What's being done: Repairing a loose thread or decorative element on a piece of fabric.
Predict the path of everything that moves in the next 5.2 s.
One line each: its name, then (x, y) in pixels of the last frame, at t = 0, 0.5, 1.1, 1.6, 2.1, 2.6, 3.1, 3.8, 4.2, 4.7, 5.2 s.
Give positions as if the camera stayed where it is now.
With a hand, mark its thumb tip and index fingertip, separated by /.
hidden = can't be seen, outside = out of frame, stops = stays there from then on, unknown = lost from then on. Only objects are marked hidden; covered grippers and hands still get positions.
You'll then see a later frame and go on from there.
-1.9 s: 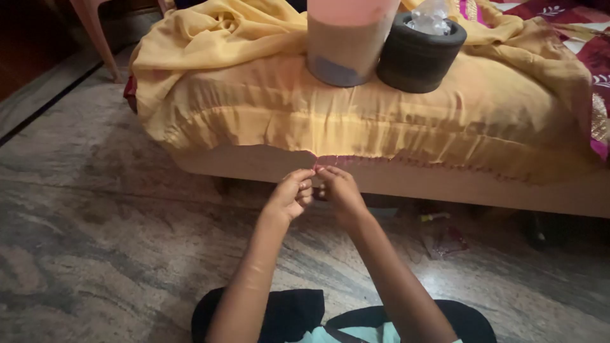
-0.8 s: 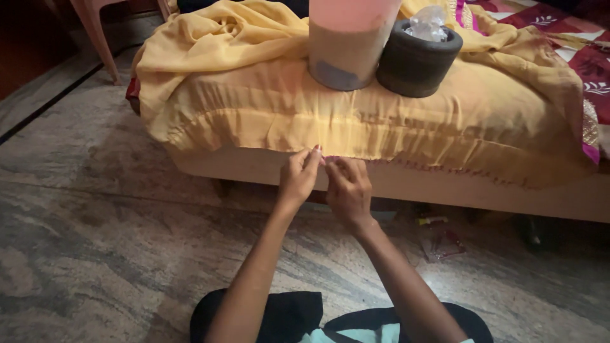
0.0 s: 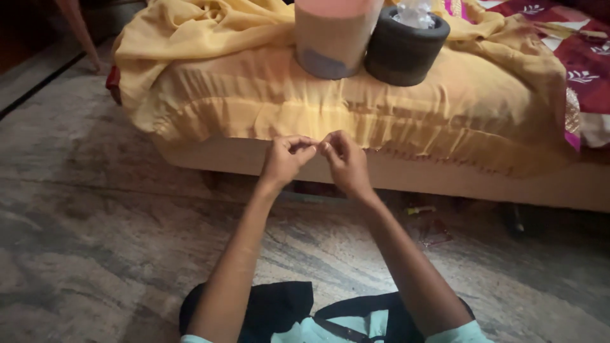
thin red thread: (317, 145) (319, 148) (314, 141) (312, 149) (310, 160) (307, 160) (313, 157) (322, 153) (315, 154) (308, 164) (302, 167)
left hand: (314, 147)/(317, 145) (314, 147)/(316, 144) (312, 139)/(314, 142) (307, 153)/(307, 143) (300, 165)/(298, 165) (298, 162)/(298, 165) (310, 133)/(307, 156) (318, 155)/(318, 153) (312, 150)/(312, 147) (290, 172)/(286, 173) (290, 171)/(287, 175)
right hand: (324, 144)/(325, 143) (323, 144)/(321, 148) (319, 139)/(320, 137) (318, 151)/(320, 149) (325, 161)/(323, 163) (321, 161)/(321, 161) (314, 167)/(300, 151) (325, 157)/(321, 156) (318, 159)/(319, 152) (316, 167)/(315, 166) (324, 163)/(318, 166)

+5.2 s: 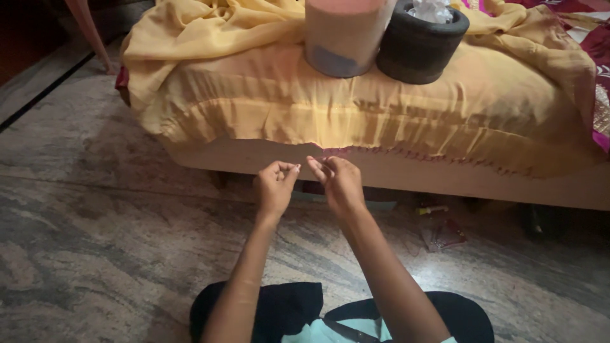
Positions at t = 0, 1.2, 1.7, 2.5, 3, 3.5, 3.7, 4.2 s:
large black-handled scissors: (362, 336) (362, 336) (362, 336) (371, 341) (377, 215) (364, 200) stops
thin red thread: (309, 162) (298, 180) (308, 161) (305, 160) (304, 161) (302, 160) (303, 160) hidden
left hand: (297, 166)/(293, 171) (297, 168)/(298, 160) (304, 161)/(305, 166) stops
right hand: (331, 158)/(325, 161) (335, 263)/(340, 243) unknown

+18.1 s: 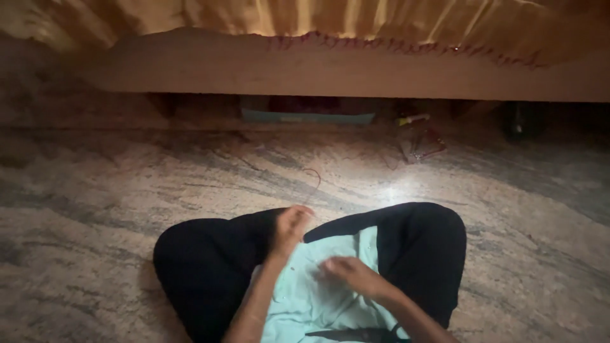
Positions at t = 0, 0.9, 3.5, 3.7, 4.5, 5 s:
thin red thread: (313, 186) (331, 217) (366, 197) (365, 194) (336, 208) (346, 209)
left hand: (308, 214)/(310, 214) (289, 215)/(291, 220) (305, 220)/(302, 222) (304, 220)/(301, 222) (303, 234)/(304, 230) (303, 223)/(306, 220)
right hand: (326, 251)/(313, 265) (411, 182)/(407, 179) unknown

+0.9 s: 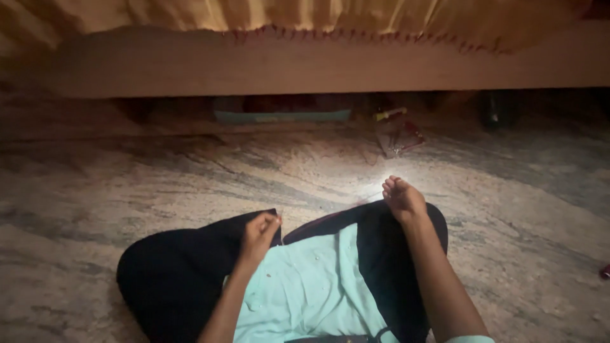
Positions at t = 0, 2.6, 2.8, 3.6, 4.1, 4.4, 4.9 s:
thin red thread: (319, 219) (354, 197) (352, 194) (324, 210) (334, 210) (332, 207) (328, 205)
left hand: (278, 220)/(279, 225) (293, 223)/(291, 226) (293, 224)/(290, 226) (292, 238)/(293, 234) (292, 227)/(295, 224) (286, 226)/(292, 222) (287, 225)/(295, 224)

